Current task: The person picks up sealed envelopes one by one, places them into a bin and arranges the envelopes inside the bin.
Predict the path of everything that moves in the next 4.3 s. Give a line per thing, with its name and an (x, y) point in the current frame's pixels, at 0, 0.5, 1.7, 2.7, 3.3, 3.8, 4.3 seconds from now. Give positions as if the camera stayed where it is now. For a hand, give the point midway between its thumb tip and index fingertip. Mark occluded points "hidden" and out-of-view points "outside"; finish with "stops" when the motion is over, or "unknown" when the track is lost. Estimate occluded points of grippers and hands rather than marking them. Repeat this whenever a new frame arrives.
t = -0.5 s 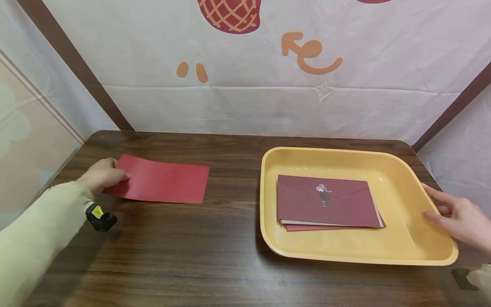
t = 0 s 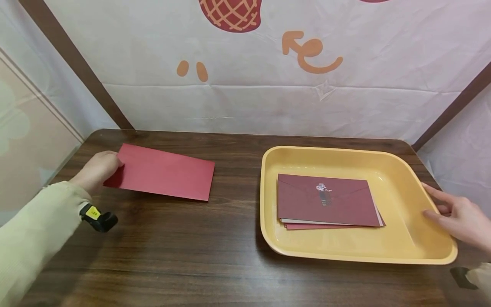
plain red envelope: hidden hidden (262, 194) (324, 190) (330, 195) (329, 200) (329, 201)

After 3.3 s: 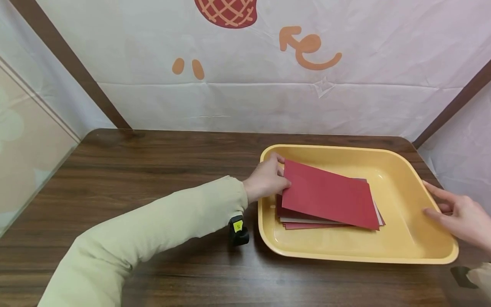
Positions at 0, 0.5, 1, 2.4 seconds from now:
left hand: (278, 173) (275, 178) (278, 180) (258, 167)

